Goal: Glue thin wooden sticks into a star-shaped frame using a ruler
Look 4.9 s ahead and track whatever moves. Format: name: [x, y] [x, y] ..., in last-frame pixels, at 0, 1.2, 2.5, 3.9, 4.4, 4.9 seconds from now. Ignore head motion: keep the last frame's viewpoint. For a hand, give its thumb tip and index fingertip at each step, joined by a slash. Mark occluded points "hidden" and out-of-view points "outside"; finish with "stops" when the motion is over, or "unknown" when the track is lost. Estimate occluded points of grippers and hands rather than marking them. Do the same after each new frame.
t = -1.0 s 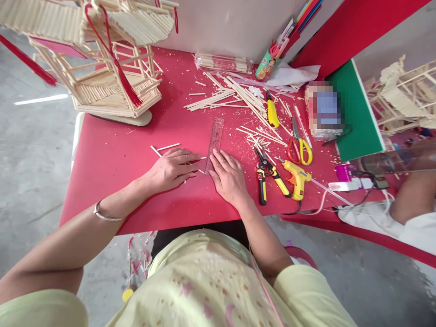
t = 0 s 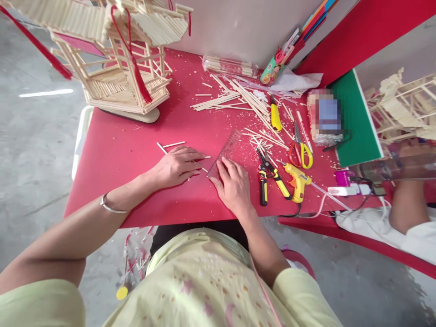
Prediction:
clear plastic ruler: [224, 154] [219, 179] stops
right hand: [211, 178]/[214, 161] [206, 190]/[202, 181] stops

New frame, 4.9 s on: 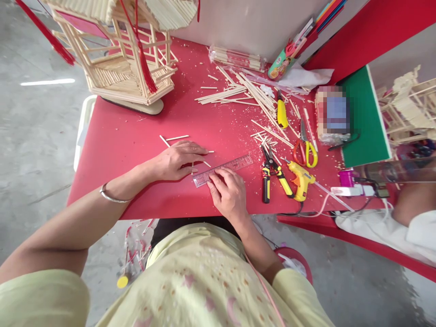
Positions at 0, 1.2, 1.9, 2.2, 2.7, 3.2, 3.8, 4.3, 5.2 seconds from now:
clear plastic ruler: [223, 171] [225, 165] [224, 161] [223, 169] [223, 169] [222, 171] [203, 187] [205, 187] [208, 190]
left hand: [198, 169]/[208, 162] [198, 170]/[208, 163] [199, 169]/[207, 163] [199, 169]/[208, 163] [199, 169]/[208, 164] [197, 168]/[208, 163] [198, 169]/[208, 164] [185, 155]/[187, 155] [188, 155]/[192, 154]
right hand: [210, 183]/[209, 175] [215, 178]/[212, 172] [216, 178]/[212, 170] [210, 191]/[209, 178] [209, 190]/[208, 178] [207, 192]/[206, 180] [200, 202]/[196, 192] [201, 201]/[197, 190] [201, 168]/[198, 162]

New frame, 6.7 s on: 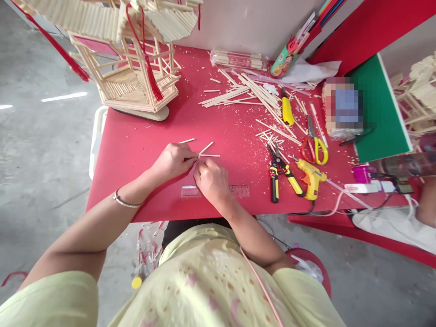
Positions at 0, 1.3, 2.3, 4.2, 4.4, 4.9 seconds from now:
yellow hot glue gun: [311, 176] [311, 176] [311, 176] [329, 175] [339, 166] [232, 154]
left hand: [195, 157]/[198, 161] [194, 159]/[198, 165] [191, 158]/[199, 162] [195, 170]/[194, 172] stops
right hand: [199, 167]/[198, 166] [195, 169]/[196, 164] [207, 198]/[204, 191] [320, 185]/[327, 184] [319, 185]/[322, 184] [232, 162]/[243, 155]

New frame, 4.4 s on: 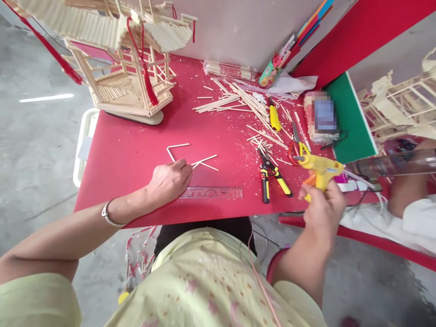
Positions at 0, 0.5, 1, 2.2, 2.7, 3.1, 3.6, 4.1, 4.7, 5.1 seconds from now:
yellow hot glue gun: [320, 168] [224, 157] [220, 159] [221, 161] stops
right hand: [304, 185]/[307, 184] [226, 165]/[236, 158] [222, 167]/[232, 159] [223, 170]/[232, 161] [221, 169]/[233, 163] [220, 170]/[232, 165] [224, 170]/[232, 164] [224, 169]/[231, 162] [228, 170]/[233, 164] [229, 171]/[233, 163]

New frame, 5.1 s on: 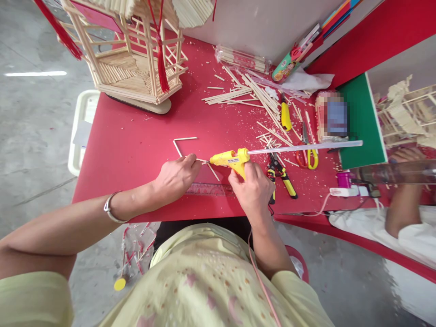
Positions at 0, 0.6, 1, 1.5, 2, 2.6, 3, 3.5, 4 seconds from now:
yellow hot glue gun: [232, 161] [235, 161] [260, 172] [286, 178] stops
right hand: [238, 169]/[242, 161] [237, 170]/[243, 166] [250, 183]/[262, 178] [254, 180]/[251, 169] [217, 162]/[212, 160] stops

